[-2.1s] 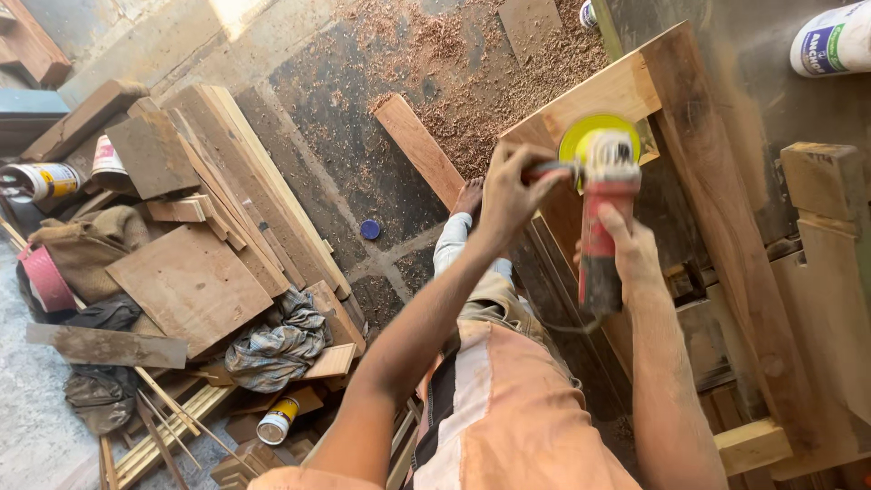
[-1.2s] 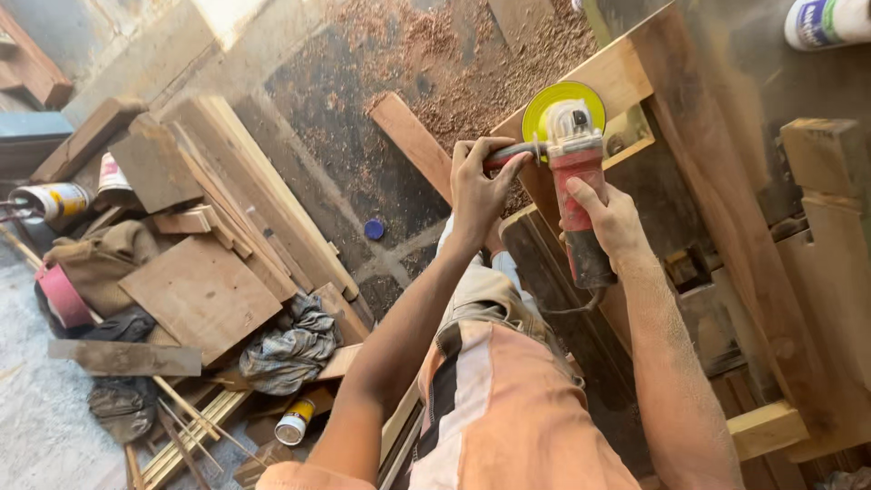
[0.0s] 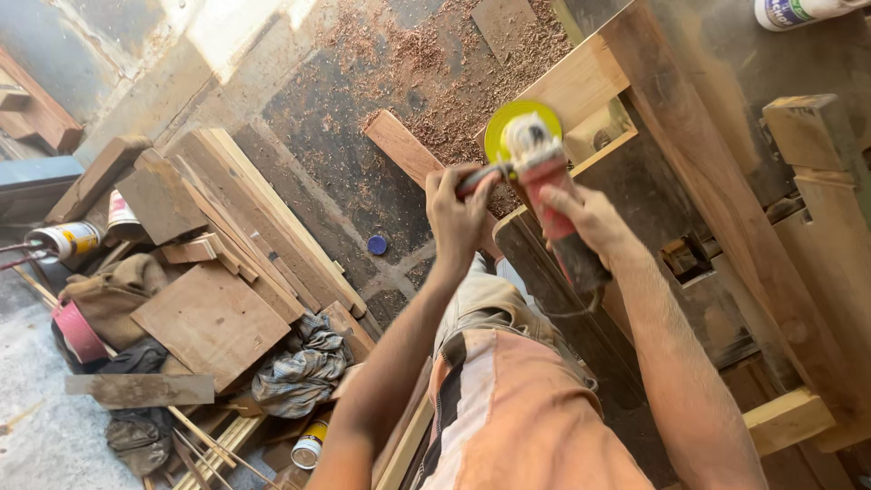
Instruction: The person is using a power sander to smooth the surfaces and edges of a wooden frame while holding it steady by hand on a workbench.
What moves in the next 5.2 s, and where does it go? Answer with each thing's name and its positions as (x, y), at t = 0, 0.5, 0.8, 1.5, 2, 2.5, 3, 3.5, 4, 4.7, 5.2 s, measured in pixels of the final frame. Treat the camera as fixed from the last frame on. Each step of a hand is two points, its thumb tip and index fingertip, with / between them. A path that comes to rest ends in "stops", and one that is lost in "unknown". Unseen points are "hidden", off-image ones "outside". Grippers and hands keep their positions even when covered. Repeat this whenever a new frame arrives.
red angle grinder with yellow sanding disc: (547, 188) (618, 109) (595, 135) (594, 95) (629, 50) (594, 46) (605, 14) outside (602, 32) (600, 51) (533, 103)
left hand: (494, 175)/(475, 169) (570, 74)/(545, 65) (562, 87)/(537, 81) (564, 38)/(536, 34) (578, 23)/(555, 11) outside outside outside outside (565, 8)/(540, 0) (486, 84)/(465, 77)
right hand: (552, 191)/(547, 205) (624, 107)/(602, 135) (606, 119)/(585, 143) (611, 78)/(582, 106) (617, 74)/(579, 107) (612, 34)/(582, 57) (614, 5)/(585, 41) (617, 18)/(584, 59) (619, 15)/(591, 53) (610, 41)/(582, 70) (536, 107)/(518, 127)

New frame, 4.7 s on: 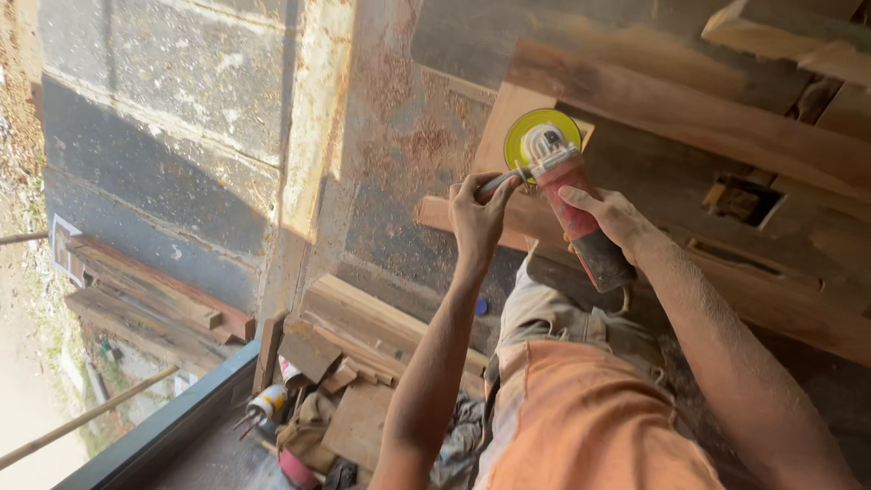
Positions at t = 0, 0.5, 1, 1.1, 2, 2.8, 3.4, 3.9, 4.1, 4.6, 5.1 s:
red angle grinder with yellow sanding disc: (566, 191) (527, 253) (524, 272) (523, 265) (516, 255) (527, 198) (525, 233) (532, 286) (547, 318) (599, 434) (682, 480)
left hand: (516, 179)/(497, 177) (480, 258)/(464, 253) (476, 258)/(458, 257) (478, 262)/(460, 260) (464, 239)/(450, 240) (478, 204)/(464, 205) (476, 238)/(464, 239) (479, 299)/(463, 291) (494, 324)/(480, 315) (549, 437)/(528, 423) (622, 478)/(602, 457)
right hand: (567, 187)/(563, 202) (527, 263)/(527, 271) (520, 264)/(517, 259) (527, 260)/(523, 258) (511, 238)/(510, 238) (525, 202)/(530, 215) (522, 243)/(523, 244) (531, 295)/(544, 294) (546, 329)/(559, 328) (599, 438)/(609, 429) (682, 487)/(680, 473)

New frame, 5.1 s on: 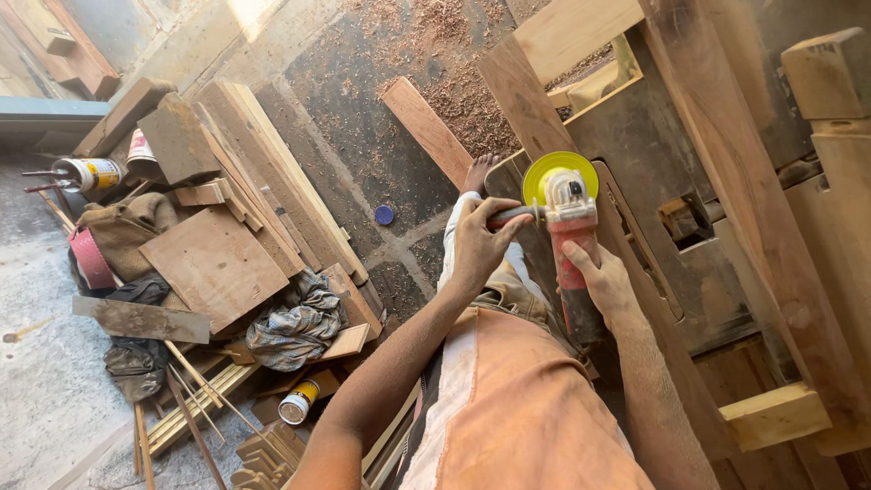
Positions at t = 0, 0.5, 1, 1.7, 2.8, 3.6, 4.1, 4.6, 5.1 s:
red angle grinder with yellow sanding disc: (573, 240) (628, 259) (627, 158) (596, 247) (596, 163) (599, 119) (596, 208) (597, 273) (602, 294)
left hand: (527, 221)/(513, 205) (587, 228)/(570, 210) (581, 130)/(559, 122) (553, 224)/(532, 210) (556, 142)/(533, 141) (552, 95)/(533, 94) (548, 186)/(529, 179) (552, 248)/(532, 238) (555, 273)/(534, 260)
right hand: (570, 246)/(563, 252) (612, 275)/(613, 274) (607, 177)/(611, 182) (579, 263)/(586, 262) (601, 165)/(593, 183) (597, 122)/(595, 143) (593, 215)/(592, 223) (596, 277)/(593, 280) (600, 301)/(597, 302)

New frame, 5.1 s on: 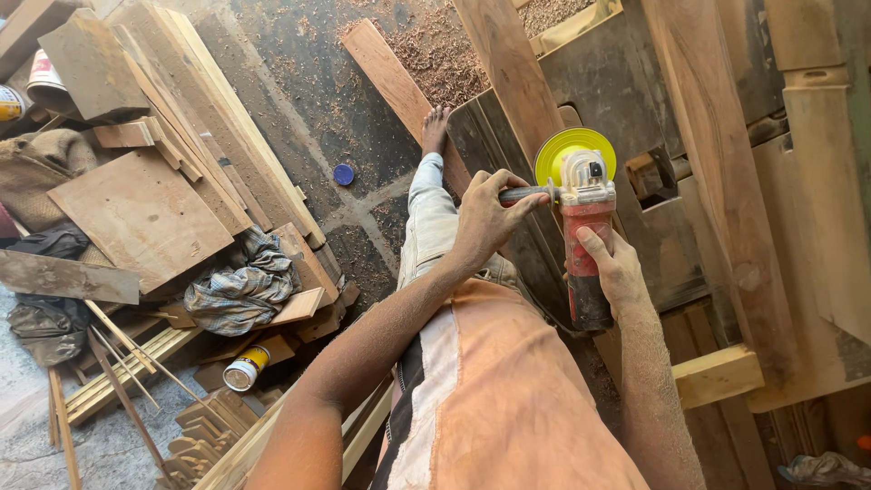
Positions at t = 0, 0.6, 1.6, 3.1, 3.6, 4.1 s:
red angle grinder with yellow sanding disc: (587, 225) (610, 237) (610, 99) (576, 89) (567, 134) (556, 89)
left hand: (545, 200)/(522, 190) (572, 211)/(533, 211) (569, 72)/(533, 83) (530, 61)/(512, 55) (522, 109)/(504, 99) (507, 61)/(490, 51)
right hand: (585, 231)/(577, 237) (608, 240)/(598, 248) (611, 96)/(601, 121) (577, 84)/(570, 109) (567, 137)/(559, 154) (556, 97)/(549, 116)

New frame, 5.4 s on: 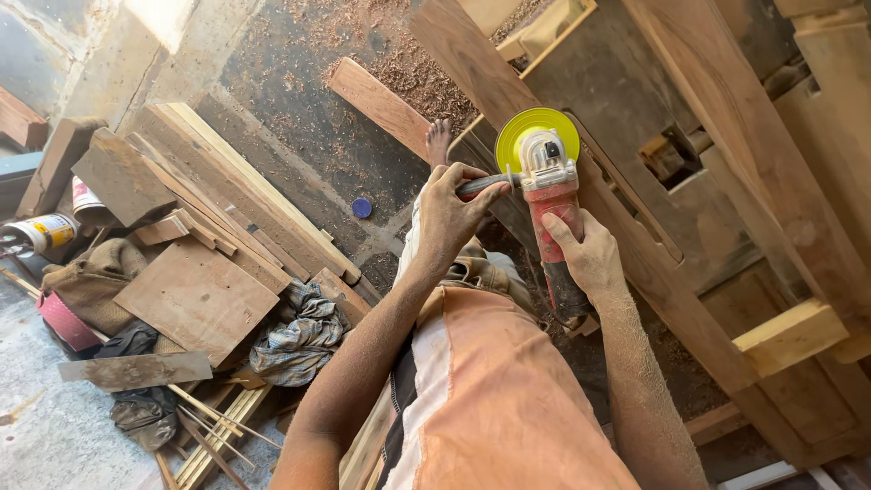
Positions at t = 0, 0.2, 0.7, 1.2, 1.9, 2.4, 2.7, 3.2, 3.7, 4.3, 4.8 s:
red angle grinder with yellow sanding disc: (553, 210) (554, 208) (560, 207) (571, 205) (614, 222) (674, 200) (636, 149) (552, 26) outside outside outside
left hand: (506, 189)/(480, 181) (511, 183)/(487, 172) (519, 178)/(494, 166) (538, 170)/(508, 157) (598, 178)/(566, 159) (687, 142)/(677, 113) (645, 84)/(634, 54) outside outside outside outside
right hand: (549, 219)/(556, 221) (550, 215)/(555, 221) (555, 215)/(558, 220) (567, 211)/(564, 213) (611, 230)/(596, 230) (666, 220)/(626, 205) (638, 171)/(596, 155) (557, 37)/(503, 46) outside outside outside

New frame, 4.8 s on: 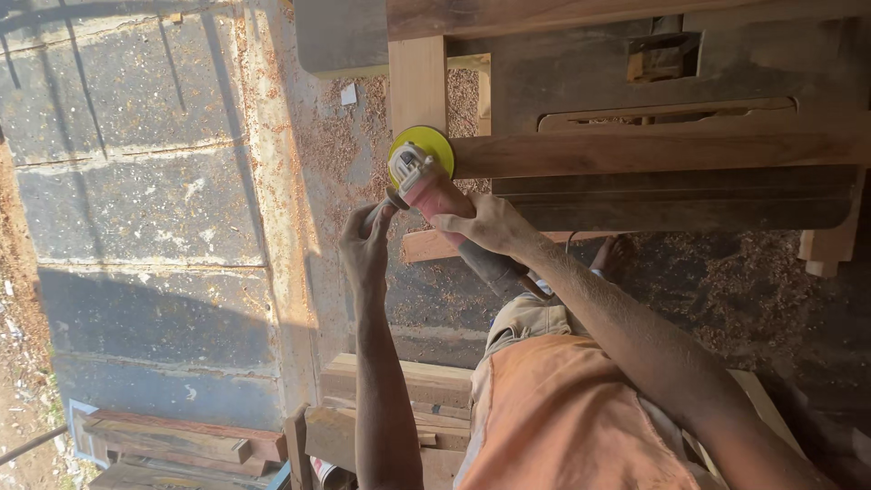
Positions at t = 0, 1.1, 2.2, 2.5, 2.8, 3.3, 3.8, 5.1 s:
red angle grinder with yellow sanding disc: (444, 204) (714, 196) outside outside outside outside outside (758, 231)
left hand: (390, 211)/(382, 208) (654, 185)/(622, 178) outside/(851, 124) outside outside outside outside (713, 185)/(671, 170)
right hand: (440, 225)/(458, 222) (722, 213)/(705, 220) outside outside outside outside outside (778, 246)/(727, 262)

